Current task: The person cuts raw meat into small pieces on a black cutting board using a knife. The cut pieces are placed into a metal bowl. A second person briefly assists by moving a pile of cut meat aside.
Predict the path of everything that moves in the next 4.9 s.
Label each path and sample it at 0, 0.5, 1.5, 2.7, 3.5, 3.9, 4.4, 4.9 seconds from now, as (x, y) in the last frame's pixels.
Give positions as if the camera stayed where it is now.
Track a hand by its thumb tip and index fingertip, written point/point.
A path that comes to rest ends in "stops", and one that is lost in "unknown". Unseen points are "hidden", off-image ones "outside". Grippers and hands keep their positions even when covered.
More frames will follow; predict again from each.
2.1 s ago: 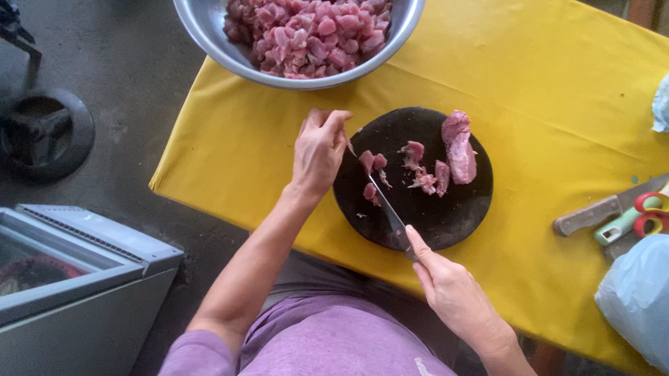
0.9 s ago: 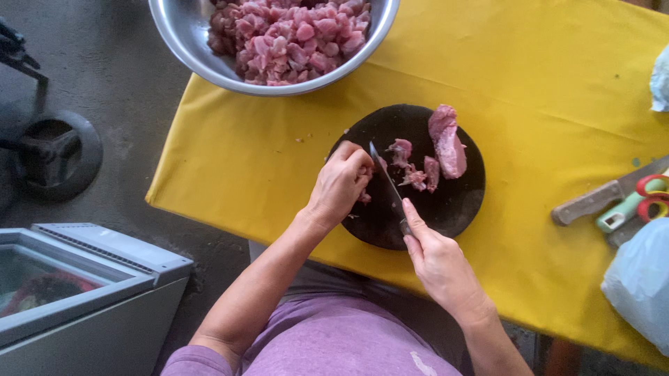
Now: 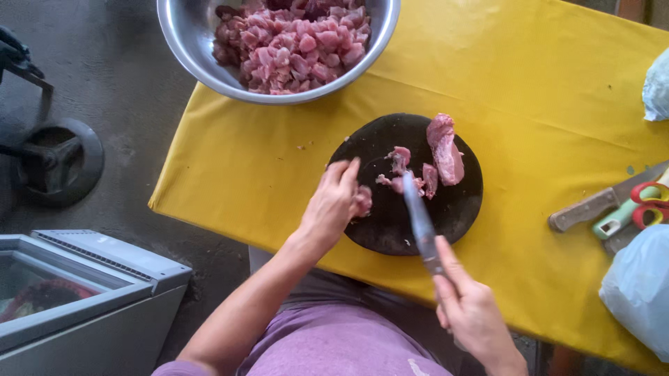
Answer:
wooden-handled kitchen knife: (423, 232) (484, 236) (471, 246) (383, 227) (387, 217) (388, 213) (482, 216) (483, 199)
left hand: (353, 198)/(357, 161) (414, 189)/(417, 183) (404, 182)/(401, 172) (354, 169)/(356, 165) (355, 202)/(355, 198) (334, 185)/(338, 174) (375, 119)/(377, 117) (409, 110)/(402, 93)
right hand: (433, 281)/(438, 237) (480, 279)/(501, 236) (467, 286)/(487, 242) (393, 276)/(395, 233) (396, 253)/(397, 212) (398, 250)/(399, 211) (482, 261)/(500, 212) (478, 227)/(497, 193)

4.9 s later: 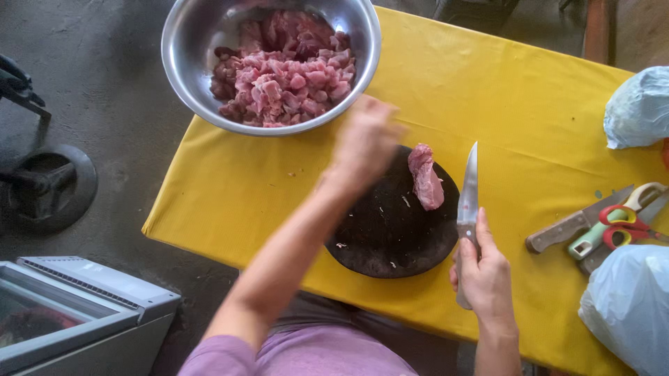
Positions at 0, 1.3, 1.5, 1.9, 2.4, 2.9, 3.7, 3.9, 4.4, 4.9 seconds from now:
wooden-handled kitchen knife: (467, 215) (384, 222) (383, 218) (410, 227) (378, 239) (370, 225) (403, 239) (417, 235) (417, 231) (372, 195)
thick strip of raw pink meat: (425, 176) (382, 201) (384, 198) (409, 188) (409, 180) stops
small piece of raw meat: hidden hidden hidden (348, 196) (348, 197) (351, 192) (345, 153) (359, 197) (366, 197) (368, 194)
left hand: (397, 129)/(391, 114) (362, 210)/(365, 202) (355, 190)/(354, 179) (352, 228)/(345, 211) (342, 195)/(340, 186) (345, 203)/(347, 195) (342, 161)/(338, 155) (349, 198)/(352, 198) (363, 207)/(361, 201) (363, 204)/(362, 199)
right hand: (462, 242)/(480, 210) (391, 268)/(393, 231) (391, 271)/(393, 230) (418, 269)/(424, 231) (388, 287)/(391, 244) (378, 266)/(380, 227) (414, 282)/(416, 243) (424, 286)/(431, 245) (423, 283)/(431, 241) (382, 241)/(381, 202)

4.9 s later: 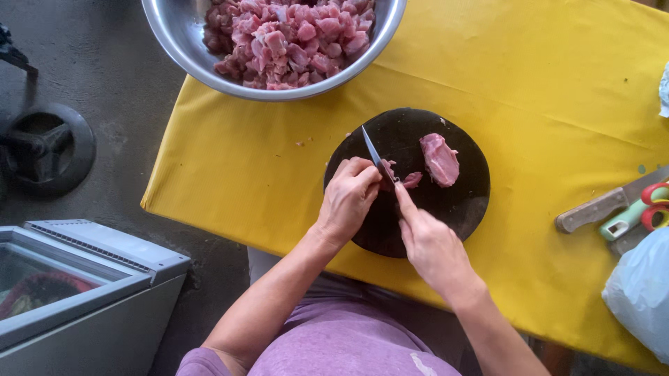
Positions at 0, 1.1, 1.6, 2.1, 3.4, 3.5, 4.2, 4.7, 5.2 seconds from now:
wooden-handled kitchen knife: (389, 175) (379, 174) (418, 217) (400, 201) (438, 161) (440, 168) (427, 145) (436, 176) (440, 198)
small piece of raw meat: (385, 174) (379, 168) (396, 183) (396, 183) hidden hidden hidden hidden hidden
left hand: (378, 185)/(378, 179) (366, 173)/(366, 169) (343, 156)/(349, 148) (316, 147)/(315, 144) (440, 184)/(428, 144) (435, 180)/(426, 143) (425, 169)/(420, 156) (411, 145)/(408, 137) (374, 147)/(367, 133)
right hand: (400, 223)/(399, 183) (388, 221)/(389, 181) (428, 258)/(431, 211) (409, 238)/(411, 200) (449, 208)/(455, 170) (450, 219)/(455, 181) (434, 187)/(437, 147) (441, 217)/(449, 178) (447, 248)/(456, 207)

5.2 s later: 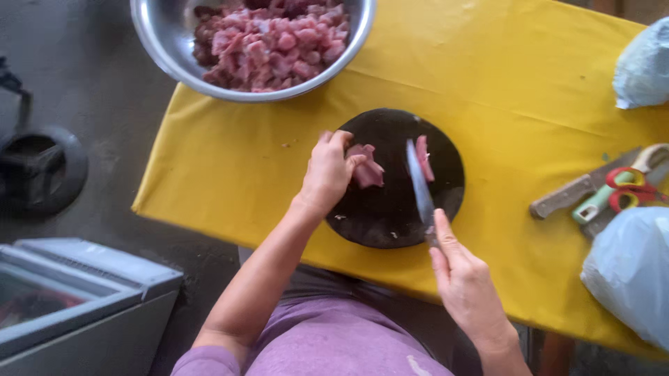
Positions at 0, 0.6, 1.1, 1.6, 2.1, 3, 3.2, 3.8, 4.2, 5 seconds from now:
wooden-handled kitchen knife: (424, 203) (373, 181) (406, 244) (429, 198) (409, 216) (404, 234) (405, 215) (389, 193) (400, 216) (390, 230)
slice of raw meat: (365, 167) (369, 171) (369, 175) (375, 184) (381, 171) (374, 175) (369, 171) (376, 172) (362, 168) (386, 191)
left hand: (361, 155)/(354, 142) (361, 185)/(363, 178) (356, 178)/(356, 168) (376, 187)/(374, 178) (378, 194)/(371, 162) (378, 179)/(372, 163) (373, 187)/(362, 156) (368, 176)/(368, 171) (361, 184)/(349, 155) (349, 156)/(351, 149)
right hand: (432, 251)/(440, 211) (385, 225)/(383, 187) (428, 298)/(425, 256) (438, 237)/(439, 200) (416, 257)/(422, 218) (418, 286)/(418, 244) (415, 262)/(418, 221) (399, 241)/(401, 203) (412, 263)/(414, 220) (401, 271)/(400, 230)

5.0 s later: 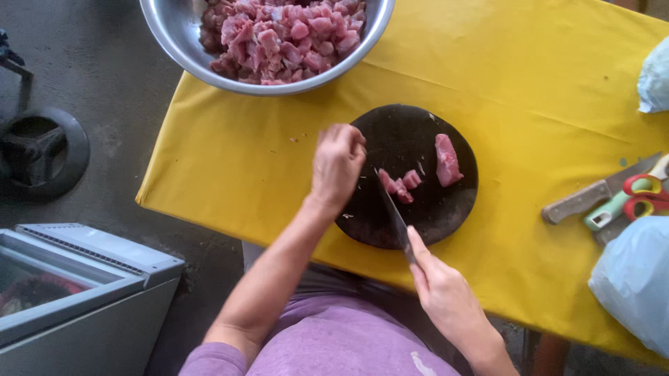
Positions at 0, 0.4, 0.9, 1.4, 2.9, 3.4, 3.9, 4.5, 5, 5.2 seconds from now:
wooden-handled kitchen knife: (399, 225) (478, 237) (513, 238) (492, 228) (411, 203) (410, 211) (398, 185) (437, 212) (391, 209) (383, 191)
thick strip of raw pink meat: (447, 160) (447, 160) (447, 160) (466, 177) (391, 170) (389, 168) (387, 161) (381, 167) stops
slice of raw meat: (396, 185) (418, 177) hidden hidden hidden hidden hidden hidden hidden hidden
left hand: (359, 149)/(361, 141) (418, 197)/(425, 177) (330, 66)/(326, 47) (455, 185)/(451, 176) (383, 166)/(384, 163) (379, 166)/(377, 161) (382, 161)/(380, 154) (355, 171)/(365, 174) (366, 181)/(365, 175) (365, 179)/(364, 176)
right hand: (410, 267)/(410, 225) (488, 285)/(495, 236) (511, 278)/(529, 232) (489, 267)/(508, 224) (418, 248)/(417, 207) (420, 253)/(422, 209) (407, 233)/(407, 193) (444, 255)/(451, 214) (401, 254)/(401, 213) (392, 235)/(392, 197)

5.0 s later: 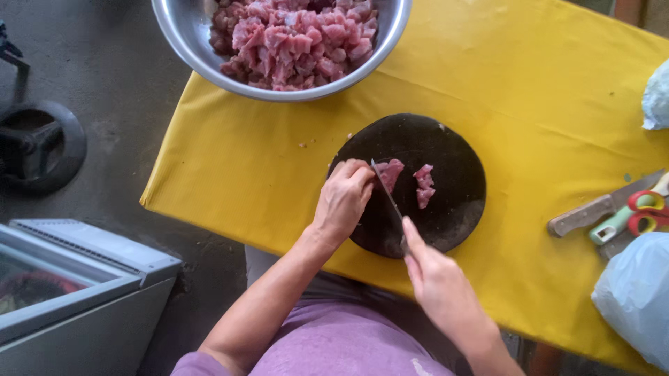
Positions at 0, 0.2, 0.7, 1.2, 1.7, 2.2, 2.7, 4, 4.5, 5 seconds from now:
wooden-handled kitchen knife: (396, 213) (388, 195) (433, 214) (405, 184) (413, 236) (411, 240) (387, 212) (499, 232) (484, 227) (488, 222)
thick strip of raw pink meat: (385, 174) (386, 173) (387, 170) (390, 166) (378, 181) (369, 169) (370, 175) hidden hidden hidden
large chunk of raw meat: hidden hidden hidden hidden hidden hidden hidden hidden (291, 30) outside
left hand: (372, 184)/(371, 178) (371, 182)/(369, 179) (392, 186)/(382, 175) (386, 183)/(391, 173) (373, 187)/(373, 178) (359, 171)/(360, 168) (362, 189)/(363, 182) (422, 126)/(423, 116) (296, 47)/(275, 33) outside
right hand: (406, 258)/(406, 217) (397, 239)/(398, 201) (442, 258)/(445, 220) (415, 229)/(414, 190) (429, 286)/(427, 240) (430, 293)/(428, 253) (400, 256)/(397, 215) (497, 268)/(515, 231) (487, 262)/(503, 230) (488, 258)/(507, 224)

